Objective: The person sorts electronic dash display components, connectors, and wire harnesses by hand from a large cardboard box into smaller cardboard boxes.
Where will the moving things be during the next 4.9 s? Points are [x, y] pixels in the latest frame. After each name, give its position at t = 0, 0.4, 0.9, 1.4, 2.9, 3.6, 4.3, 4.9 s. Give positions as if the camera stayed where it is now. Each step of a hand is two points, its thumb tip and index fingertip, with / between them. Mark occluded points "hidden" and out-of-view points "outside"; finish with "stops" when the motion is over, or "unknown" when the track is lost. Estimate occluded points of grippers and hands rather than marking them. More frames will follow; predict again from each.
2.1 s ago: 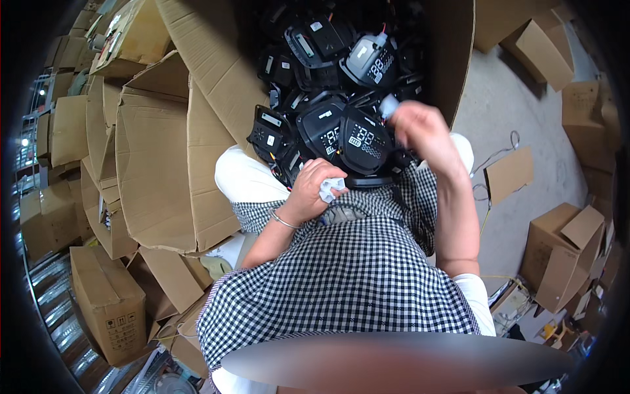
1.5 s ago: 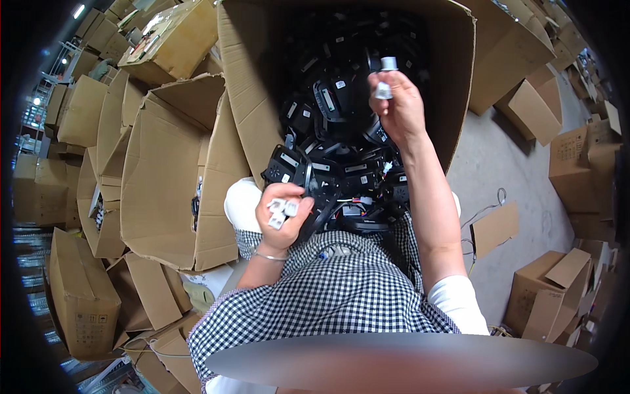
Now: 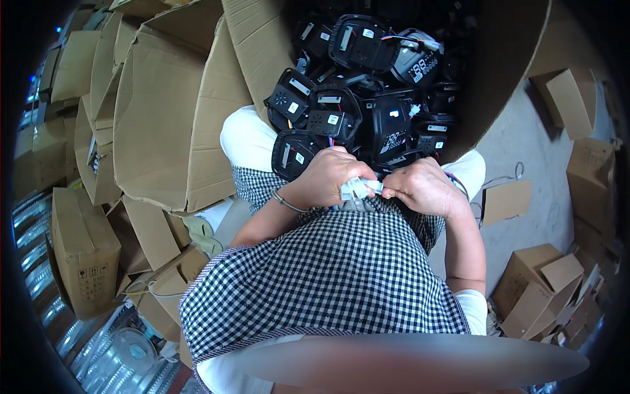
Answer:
white test plug with colored wires: [374, 186] [432, 93] [418, 29] hidden [444, 135] [355, 98] [424, 84] [347, 165]
bunch of black dash displays: [313, 120] [307, 119] [308, 119] [310, 118] [247, 103] [206, 127] [195, 141] [195, 141]
black dash display: [388, 128] [383, 125] [374, 129] [347, 99] hidden hidden hidden hidden
black dash display: [415, 62] [415, 62] [401, 62] [381, 103] hidden hidden hidden hidden
black dash display: hidden hidden hidden hidden hidden hidden [402, 107] [349, 119]
left hand: [372, 196]/[370, 180] [374, 195]/[375, 173] [362, 186]/[360, 174] [372, 171]/[367, 158] [114, 121]/[128, 91] [208, 140]/[199, 135] [393, 172]/[399, 165] [342, 155]/[338, 134]
right hand: [386, 194]/[391, 191] [434, 99]/[426, 111] [418, 38]/[409, 39] [377, 165]/[376, 155] [445, 139]/[432, 144] [359, 105]/[364, 101] [426, 90]/[430, 92] [350, 170]/[359, 182]

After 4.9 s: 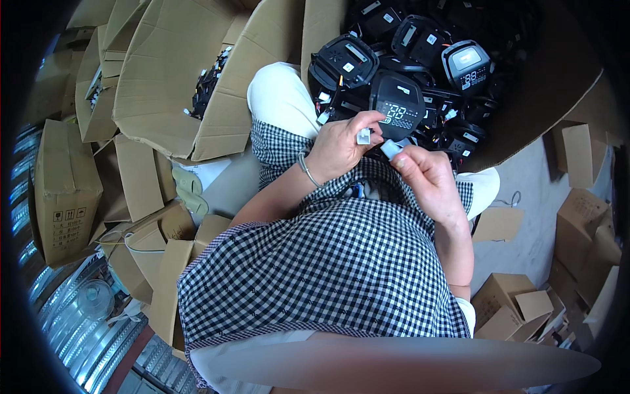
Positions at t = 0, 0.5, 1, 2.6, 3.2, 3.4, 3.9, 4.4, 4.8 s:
white test plug with colored wires: [391, 150] [378, 157] [428, 109] [427, 170] [406, 184] [451, 132] [505, 135] [449, 163] [463, 145]
black dash display: [397, 103] [379, 106] [343, 117] [331, 134] [330, 134] [326, 134] [323, 132] [328, 128] [332, 124]
black dash display: [344, 62] [344, 62] [344, 62] [386, 111] [386, 117] [381, 114] [374, 115] [399, 107] [369, 100]
black dash display: hidden hidden hidden hidden hidden hidden [485, 121] [412, 164] [420, 115]
left hand: [379, 138]/[381, 115] [382, 153]/[382, 139] [278, 141]/[302, 119] [409, 173]/[412, 157] [399, 187]/[404, 175] [397, 183]/[398, 173] [396, 164]/[399, 159] [381, 93]/[392, 85] [404, 133]/[412, 117]
right hand: [395, 156]/[397, 171] [381, 161]/[381, 179] [425, 121]/[426, 129] [434, 172]/[426, 187] [413, 187]/[411, 202] [448, 143]/[449, 145] [493, 145]/[496, 143] [433, 189]/[439, 181] [462, 155]/[455, 167]

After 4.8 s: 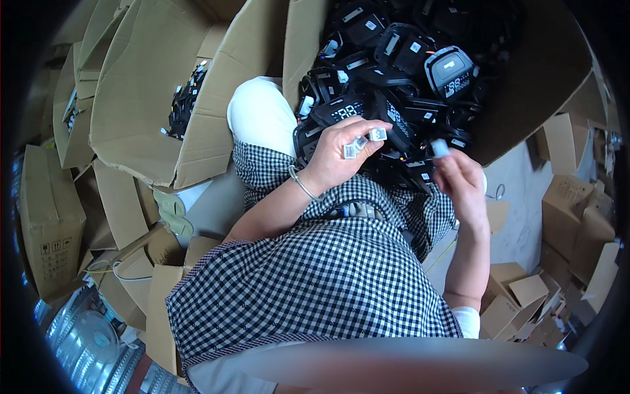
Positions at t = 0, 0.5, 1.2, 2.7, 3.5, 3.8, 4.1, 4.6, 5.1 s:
white test plug with colored wires: [439, 148] [371, 178] [445, 71] [388, 165] [427, 36] [434, 33] [429, 68] [409, 153] [407, 152]
black dash display: [394, 123] [388, 130] [394, 129] [381, 134] hidden hidden hidden hidden hidden
black dash display: [451, 72] [451, 72] [451, 72] [387, 94] [420, 102] [388, 86] [353, 83] [354, 85] [348, 90]
black dash display: hidden hidden hidden hidden [381, 45] [397, 41] [405, 89] [410, 106] [398, 103]
left hand: [379, 142]/[386, 126] [364, 177]/[376, 160] [370, 173]/[366, 166] [378, 167]/[385, 156] [358, 150]/[351, 126] [341, 113]/[329, 93] [374, 127]/[376, 112] [387, 149]/[393, 134] [382, 164]/[389, 147]
right hand: [438, 158]/[433, 170] [377, 181]/[375, 200] [452, 77]/[454, 75] [397, 165]/[392, 183] [418, 37]/[411, 38] [428, 35]/[419, 35] [374, 122]/[382, 114] [417, 158]/[407, 166] [412, 156]/[403, 172]

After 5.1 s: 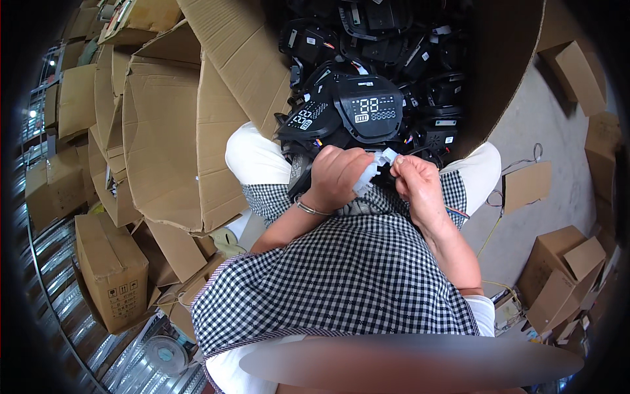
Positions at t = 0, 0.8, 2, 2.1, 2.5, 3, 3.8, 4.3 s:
white test plug with colored wires: [390, 156] [375, 174] [382, 121] [398, 112] [385, 151] [405, 89] [391, 126] [379, 152]
black dash display: [310, 118] [315, 117] [291, 101] [292, 104] [296, 115] [297, 118] [301, 113] [296, 119]
black dash display: [368, 108] [383, 110] [316, 82] [319, 84] [328, 83] [329, 81] [317, 94] [325, 106]
black dash display: hidden hidden [358, 88] [352, 91] [351, 102] [345, 110] [332, 106] [337, 113]
black dash display: hidden hidden [374, 45] [374, 45] [374, 45] [374, 45] [366, 91] [363, 99]
left hand: [372, 172]/[370, 156] [377, 177]/[375, 158] [348, 109]/[333, 99] [354, 117]/[339, 104] [364, 155]/[367, 140] [357, 174]/[367, 150] [362, 156]/[354, 139] [357, 157]/[353, 142]
right hand: [396, 158]/[391, 176] [385, 173]/[387, 190] [392, 125]/[394, 120] [402, 121]/[400, 127] [394, 153]/[403, 155] [409, 99]/[404, 111] [365, 141]/[354, 118] [386, 157]/[390, 170]

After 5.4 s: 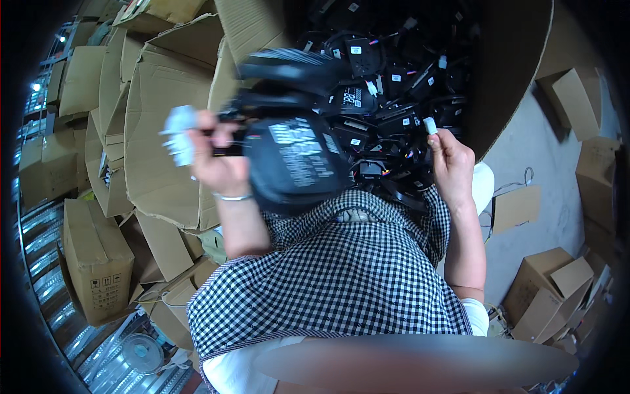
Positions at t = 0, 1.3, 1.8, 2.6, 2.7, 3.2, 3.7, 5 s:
white test plug with colored wires: [430, 126] hidden [368, 162] [404, 93] [385, 70] [354, 108] [407, 158] [375, 180]
black dash display: [293, 158] [201, 156] stops
black dash display: [352, 99] [349, 105] [353, 115] [332, 129] [327, 126] [319, 124] [319, 124] [310, 136]
black dash display: hidden hidden hidden [354, 96] [354, 96] [356, 70] [363, 102] [364, 117]
left hand: [186, 137]/[188, 116] [341, 167]/[339, 142] [366, 167]/[364, 150] [359, 172]/[352, 161] [364, 177]/[351, 164] [351, 149]/[349, 129] [374, 166]/[377, 153] [361, 184]/[359, 176]
right hand: [428, 136]/[430, 139] [343, 157]/[342, 149] [378, 163]/[375, 178] [402, 102]/[400, 112] [388, 77]/[387, 78] [372, 113]/[369, 109] [414, 164]/[401, 172] [385, 181]/[393, 183]

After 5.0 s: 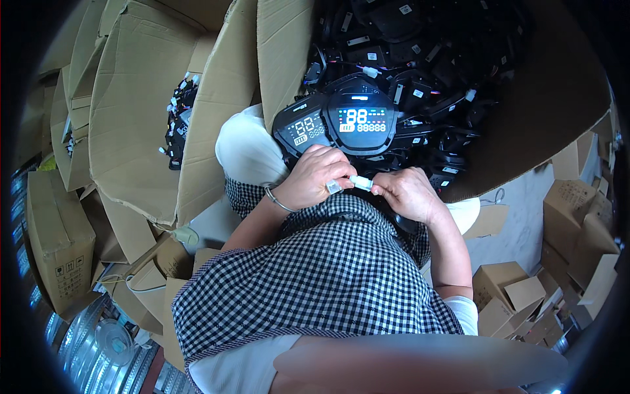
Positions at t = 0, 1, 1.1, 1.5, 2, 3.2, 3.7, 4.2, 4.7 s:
white test plug with colored wires: [364, 183] [365, 177] [365, 177] [365, 174] [437, 83] [379, 187] [377, 152] [358, 183] [448, 107]
black dash display: [301, 126] [301, 119] [299, 120] [302, 121] [301, 121] [282, 141] [278, 140] [276, 142] [287, 135]
black dash display: [361, 118] [353, 109] [349, 112] [348, 127] [347, 131] [299, 114] [296, 110] [300, 114] [302, 98]
black dash display: hidden [383, 96] [381, 98] [389, 123] [383, 123] [334, 121] hidden hidden hidden
black dash display: hidden hidden hidden hidden hidden [354, 110] [345, 122] [348, 134] [357, 126]
left hand: [350, 186]/[350, 177] [364, 158]/[375, 134] [362, 161]/[370, 138] [361, 177]/[371, 159] [349, 176]/[351, 157] [351, 161]/[347, 143] [350, 163]/[350, 150] [343, 182]/[349, 172] [347, 154]/[345, 137]
right hand: [374, 187]/[381, 189] [368, 157]/[367, 145] [372, 159]/[373, 150] [375, 176]/[383, 182] [439, 90]/[429, 103] [382, 189]/[366, 182] [379, 161]/[377, 174] [366, 183]/[364, 201] [445, 117]/[445, 117]

